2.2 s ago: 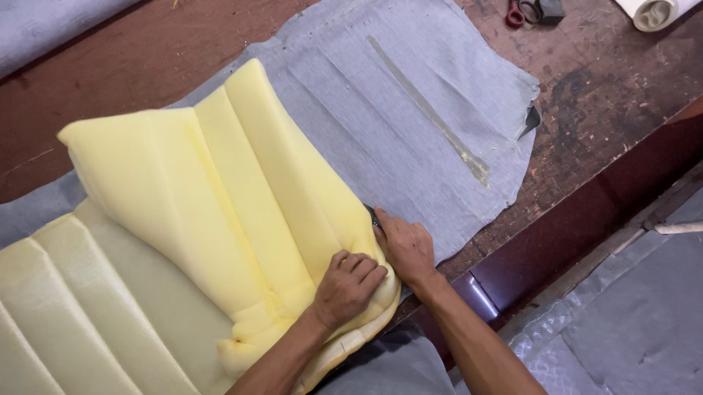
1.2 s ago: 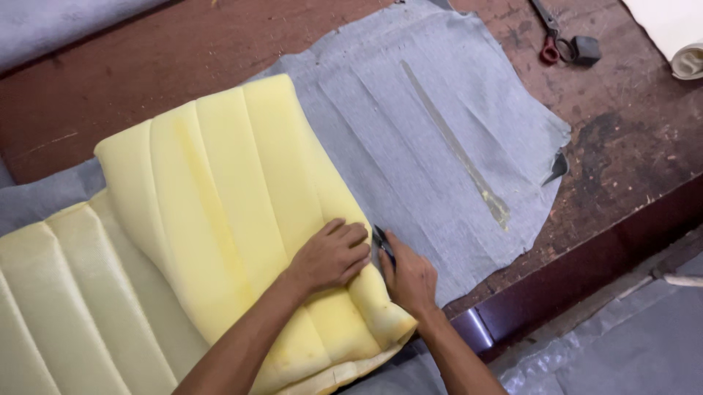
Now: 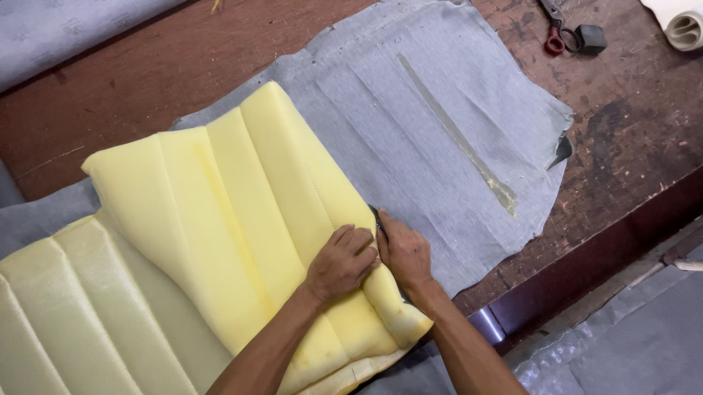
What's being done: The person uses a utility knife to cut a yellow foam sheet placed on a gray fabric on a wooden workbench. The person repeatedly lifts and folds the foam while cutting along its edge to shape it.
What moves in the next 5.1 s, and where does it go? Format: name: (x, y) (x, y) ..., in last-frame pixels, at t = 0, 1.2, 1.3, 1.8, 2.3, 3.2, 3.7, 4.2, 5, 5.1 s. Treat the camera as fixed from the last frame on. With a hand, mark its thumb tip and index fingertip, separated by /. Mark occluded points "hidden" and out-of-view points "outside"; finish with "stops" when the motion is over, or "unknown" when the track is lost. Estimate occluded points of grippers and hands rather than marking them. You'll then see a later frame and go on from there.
yellow ribbed foam sheet: (231, 247) (255, 209) (257, 210) (267, 242) (255, 226) (212, 307) (243, 291) (249, 276) (251, 287) (253, 288)
dark blue thread snips: (378, 222) (337, 125) (335, 119) (329, 54) outside (378, 129) (402, 152) (435, 153) (413, 214) (412, 230)
left hand: (379, 260)/(371, 253) (408, 279)/(396, 272) (408, 282)/(395, 277) (397, 283)/(390, 282) (358, 238)/(349, 240) (448, 384)/(437, 340) (462, 373)/(459, 325) (443, 329)/(431, 289) (414, 337)/(411, 317) (428, 342)/(417, 314)
right hand: (378, 229)/(381, 209) (331, 138)/(338, 113) (330, 132)/(335, 107) (324, 51)/(325, 38) outside (376, 134)/(372, 133) (404, 157)/(397, 152) (430, 159)/(436, 148) (408, 217)/(413, 199) (407, 233)/(411, 215)

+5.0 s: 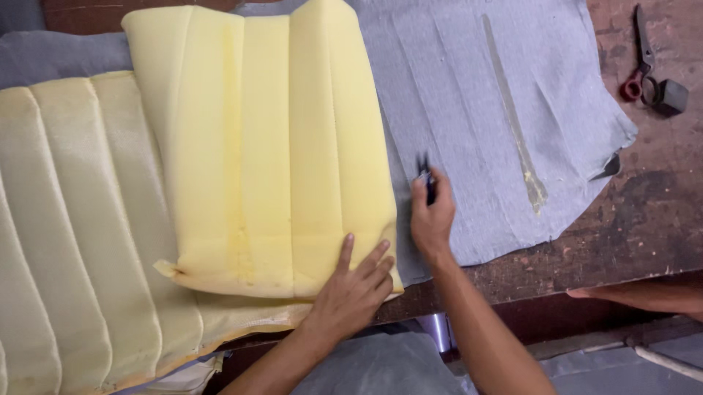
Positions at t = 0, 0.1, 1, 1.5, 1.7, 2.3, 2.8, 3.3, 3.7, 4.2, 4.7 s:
yellow ribbed foam sheet: (247, 165) (249, 168) (248, 171) (250, 164) (250, 161) (245, 163) (216, 185) (219, 175) (208, 185) (220, 142) (237, 144)
gray fabric sheet: (478, 126) (478, 126) (478, 126) (478, 126) (478, 126) (478, 126) (471, 130) (468, 131) (469, 138) stops
dark blue thread snips: (426, 180) (420, 194) (410, 294) (401, 286) (400, 286) (395, 279) (403, 277) (397, 266) (394, 263) (406, 248) (401, 255)
left hand: (384, 294)/(387, 274) (395, 304)/(394, 275) (388, 283)/(384, 272) (389, 286)/(383, 279) (388, 286)/(382, 280) (384, 292)/(380, 280) (258, 328)/(221, 265) (234, 277)/(246, 233) (314, 329)/(283, 269) (394, 256)/(372, 235) (383, 247)/(377, 244)
right hand: (421, 179)/(432, 166) (414, 194)/(424, 181) (403, 300)/(413, 279) (397, 291)/(405, 273) (396, 291)/(405, 273) (388, 288)/(400, 265) (395, 283)/(407, 262) (389, 269)/(399, 248) (385, 267)/(395, 248) (396, 253)/(406, 234) (397, 262)/(412, 235)

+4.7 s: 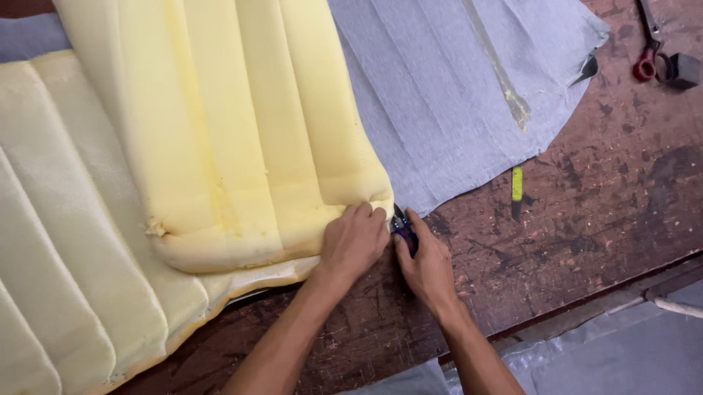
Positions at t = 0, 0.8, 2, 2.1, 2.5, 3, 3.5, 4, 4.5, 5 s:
yellow ribbed foam sheet: (225, 132) (228, 128) (211, 130) (213, 130) (212, 133) (209, 133) (211, 134) stops
dark blue thread snips: (403, 228) (401, 224) (406, 224) (407, 225) (404, 226) (404, 227) (401, 218) (401, 216) (423, 212) (403, 219)
left hand: (385, 223)/(378, 221) (383, 230)/(373, 233) (365, 224)/(392, 216) (365, 224)/(391, 217) (365, 224)/(384, 217) (365, 225)/(379, 220) (365, 225)/(380, 219) (364, 226)/(379, 220) (388, 244)/(386, 227) (385, 242)/(380, 226)
right hand: (400, 236)/(411, 207) (396, 231)/(408, 208) (404, 237)/(412, 215) (403, 237)/(410, 215) (403, 236)/(410, 216) (403, 237)/(412, 217) (400, 228)/(407, 207) (401, 224)/(407, 207) (416, 231)/(431, 203) (406, 238)/(414, 214)

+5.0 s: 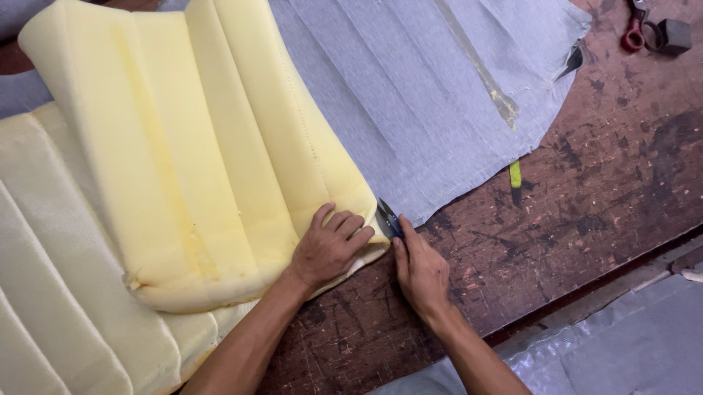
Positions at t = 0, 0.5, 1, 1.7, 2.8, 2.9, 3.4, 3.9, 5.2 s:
yellow ribbed foam sheet: (192, 165) (189, 164) (188, 163) (190, 158) (184, 160) (183, 157) (179, 163) (185, 167) (168, 169)
dark blue thread snips: (391, 222) (387, 221) (384, 216) (379, 203) (367, 187) (362, 175) (360, 183) (350, 162) (353, 173)
left hand: (375, 247)/(368, 231) (372, 247)/(367, 231) (370, 248)/(368, 234) (364, 248)/(367, 232) (366, 252)/(368, 236) (363, 251)/(364, 237) (312, 231)/(322, 226) (346, 265)/(347, 254) (339, 185)/(332, 190)
right hand: (396, 241)/(402, 216) (386, 236)/(396, 211) (385, 228)/(394, 208) (377, 216)/(388, 197) (370, 207)/(377, 178) (370, 202)/(374, 173) (361, 201)/(368, 176) (356, 183)/(360, 153) (356, 189)/(361, 164)

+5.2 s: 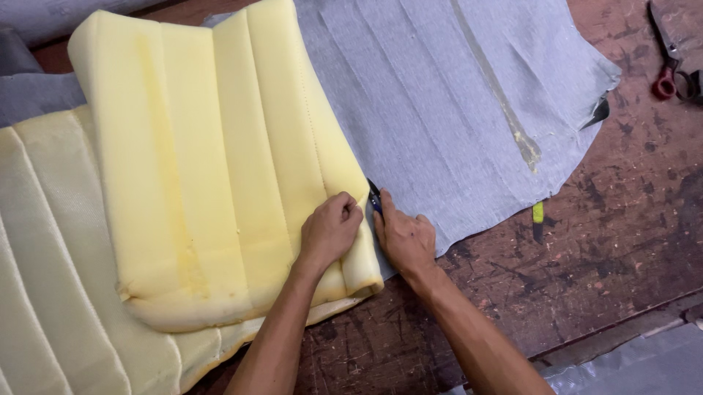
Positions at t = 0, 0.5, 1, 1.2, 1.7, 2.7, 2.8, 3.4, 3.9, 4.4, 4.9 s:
yellow ribbed foam sheet: (203, 181) (200, 183) (212, 184) (205, 192) (202, 194) (188, 213) (184, 213) (182, 200) (178, 198) (177, 195) (179, 189)
dark blue thread snips: (375, 199) (368, 188) (360, 160) (350, 138) (335, 108) (335, 131) (337, 134) (334, 137) (322, 121) (315, 102) (301, 73)
left hand: (359, 209)/(353, 213) (359, 216)/(353, 219) (356, 228)/(352, 234) (349, 240)/(346, 247) (343, 258)/(337, 260) (348, 154)/(317, 137) (343, 158)/(315, 142) (301, 160)/(300, 139) (296, 161)/(298, 141) (285, 165)/(290, 143) (275, 177)/(280, 156)
right hand: (376, 214)/(384, 190) (368, 204)/(377, 178) (365, 180)/(368, 151) (352, 165)/(359, 135) (336, 131)/(347, 103) (339, 151)/(343, 121) (340, 151)/(346, 124) (335, 150)/(344, 128) (322, 133)/(332, 113) (312, 114)/(324, 94) (303, 85)/(311, 65)

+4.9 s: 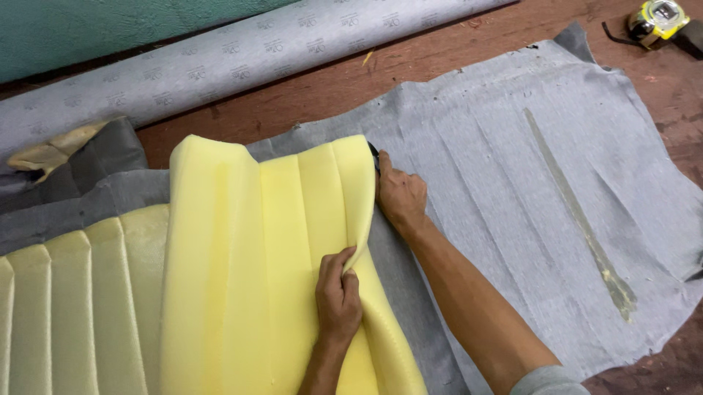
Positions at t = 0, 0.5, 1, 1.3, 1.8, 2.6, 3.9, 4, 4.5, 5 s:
yellow ribbed foam sheet: (253, 285) (251, 284) (249, 284) (246, 284) (252, 285) (254, 313) (279, 313) stops
dark blue thread snips: (375, 159) (372, 155) (375, 165) (367, 156) (366, 105) (501, 273) outside outside outside outside
left hand: (347, 273)/(352, 249) (349, 275)/(356, 252) (326, 271)/(327, 251) (326, 273)/(328, 253) (333, 278)/(332, 257) outside/(482, 374) outside outside outside outside
right hand: (376, 172)/(384, 152) (378, 166)/(381, 146) (373, 177)/(384, 156) (366, 169)/(375, 148) (365, 119)/(376, 104) (498, 283)/(508, 265) outside/(519, 380) outside outside outside

